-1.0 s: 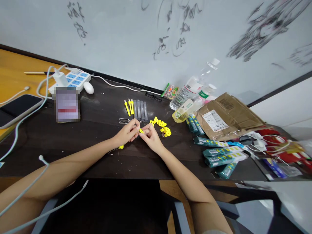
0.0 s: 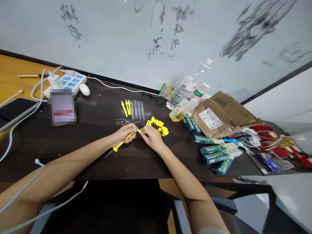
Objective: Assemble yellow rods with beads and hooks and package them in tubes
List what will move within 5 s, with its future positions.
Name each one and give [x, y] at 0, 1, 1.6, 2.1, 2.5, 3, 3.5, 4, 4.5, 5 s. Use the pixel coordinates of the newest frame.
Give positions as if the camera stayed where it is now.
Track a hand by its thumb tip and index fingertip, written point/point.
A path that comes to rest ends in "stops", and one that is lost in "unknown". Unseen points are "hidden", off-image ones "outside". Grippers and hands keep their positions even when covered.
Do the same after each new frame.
yellow rod with hook: [123, 141] [125, 137] [123, 133] [123, 133] [122, 134] [121, 137] [122, 139] [123, 138] [125, 134] [111, 180]
small yellow connector: [139, 131] [137, 119] [132, 115] [133, 115] [132, 117] [134, 119] [137, 122] [138, 122] [136, 122] [120, 151]
clear plastic tube: [143, 111] [143, 111] [143, 111] [143, 111] [143, 111] [146, 104] [154, 110] [150, 109] [143, 114] [134, 121]
left hand: [138, 129]/[137, 131] [136, 123]/[136, 127] [132, 120]/[134, 121] [132, 119]/[134, 122] [132, 120]/[134, 123] [134, 122]/[134, 126] [136, 124]/[135, 128] [136, 126]/[135, 129] [130, 121]/[134, 123] [128, 120]/[131, 124]
right hand: [140, 133]/[141, 136] [147, 127]/[147, 123] [151, 135]/[149, 135] [150, 131]/[149, 129] [144, 115]/[145, 112] [146, 107]/[150, 102] [154, 112]/[156, 107] [147, 115]/[148, 107] [141, 119]/[140, 113] [133, 127]/[131, 125]

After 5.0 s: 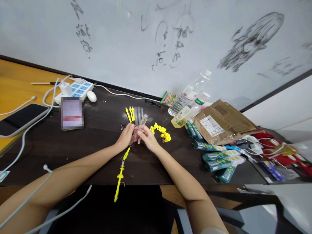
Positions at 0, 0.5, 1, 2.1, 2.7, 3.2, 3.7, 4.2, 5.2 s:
yellow rod with hook: [119, 181] [119, 181] [116, 160] [124, 143] [126, 140] [129, 139] [132, 133] [141, 127] [144, 126]
small yellow connector: [127, 154] [127, 154] [132, 144] [140, 128] [142, 129] [145, 126] [147, 124] [158, 118] [161, 117]
clear plastic tube: [140, 127] [142, 127] [150, 123] [153, 122] [151, 121] [150, 122] [152, 122] [162, 117] [164, 117]
left hand: [133, 126]/[136, 130] [136, 158]/[128, 151] [129, 142]/[128, 145] [135, 129]/[134, 134] [133, 135]/[136, 123] [136, 134]/[137, 120] [136, 133]/[132, 136] [134, 129]/[134, 133] [134, 131]/[135, 130]
right hand: [138, 132]/[136, 131] [140, 129]/[138, 128] [149, 122]/[147, 122] [149, 123]/[148, 122] [146, 125]/[143, 122] [147, 124]/[144, 123] [144, 127]/[144, 123] [153, 121]/[154, 118] [156, 119]/[156, 118]

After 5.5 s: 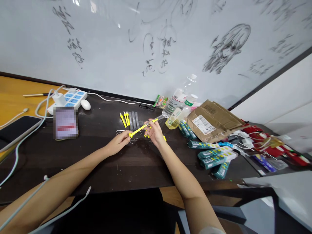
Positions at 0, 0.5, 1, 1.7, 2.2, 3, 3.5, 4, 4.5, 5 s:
small yellow connector: [155, 121] [155, 120] [152, 118] [152, 116] [154, 116] [155, 116] [155, 118] [150, 113] [151, 115] [150, 120]
clear plastic tube: [156, 120] [156, 120] [152, 118] [144, 124] [144, 124] [143, 125] [143, 125] [142, 124] [142, 125] [140, 128]
left hand: [130, 138]/[134, 135] [130, 138]/[132, 139] [133, 142]/[134, 141] [131, 138]/[129, 142] [132, 136]/[130, 141] [132, 135]/[130, 140] [131, 134]/[130, 140] [133, 139]/[133, 143] [132, 138]/[132, 142] [132, 137]/[131, 141]
right hand: [150, 122]/[151, 121] [151, 121]/[151, 120] [147, 124]/[146, 122] [140, 129]/[140, 126] [139, 130]/[140, 126] [138, 131]/[138, 127] [138, 131]/[138, 128] [138, 131]/[136, 126] [137, 131]/[136, 128] [132, 135]/[133, 132]

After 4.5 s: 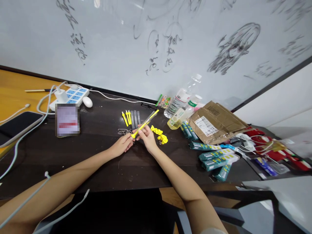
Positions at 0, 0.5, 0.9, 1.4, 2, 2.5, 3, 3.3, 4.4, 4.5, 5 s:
yellow rod with hook: [139, 129] [136, 132] [131, 122] [130, 124] [130, 131] [130, 132] stops
small yellow connector: [154, 114] [153, 119] [143, 110] [145, 117] [147, 128] [148, 130] [149, 131] stops
clear plastic tube: [144, 124] [142, 127] [135, 118] [135, 122] [136, 129] [137, 131] [137, 132] stops
left hand: [133, 138]/[133, 141] [134, 136]/[133, 140] [126, 128]/[126, 134] [122, 125]/[121, 133] [125, 127]/[119, 137] [125, 128]/[118, 137] stops
right hand: [139, 131]/[138, 127] [134, 134]/[134, 131] [148, 130]/[147, 129] [153, 142]/[151, 142] [159, 127]/[160, 125] [156, 129]/[158, 128] [154, 131]/[156, 129] [153, 132]/[155, 130] [155, 133]/[156, 131] [155, 133]/[156, 132] [153, 134]/[154, 133]

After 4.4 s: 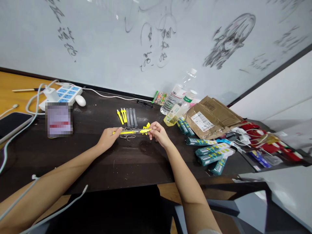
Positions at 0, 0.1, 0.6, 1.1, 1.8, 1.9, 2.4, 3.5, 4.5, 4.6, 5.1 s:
left hand: [121, 129]/[115, 137] [121, 128]/[115, 137] [121, 128]/[115, 137] [116, 124]/[112, 135] [118, 126]/[112, 136] stops
right hand: [150, 130]/[151, 129] [150, 130]/[151, 130] [148, 132]/[149, 130] [157, 125]/[157, 124] [151, 129]/[147, 124] [151, 129]/[148, 125] [154, 125]/[153, 121] [152, 127]/[151, 123] [149, 130]/[148, 125] [149, 129]/[148, 125] [147, 132]/[145, 127]

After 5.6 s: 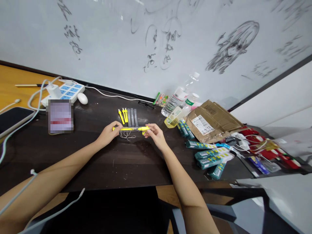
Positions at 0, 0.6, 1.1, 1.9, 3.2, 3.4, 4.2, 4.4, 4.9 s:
small yellow bead: hidden hidden hidden hidden [157, 135] [157, 135] [150, 129] stops
left hand: [122, 127]/[122, 130] [127, 133]/[125, 132] [127, 133]/[126, 132] [126, 132]/[120, 133] [126, 130]/[120, 132] [126, 131]/[120, 132] stops
right hand: [148, 130]/[147, 126] [150, 127]/[151, 127] [150, 128]/[150, 125] [150, 129]/[150, 128] [157, 136]/[156, 134] [157, 135]/[156, 134] [151, 130]/[151, 127] [151, 130]/[151, 128] [151, 128]/[151, 131]

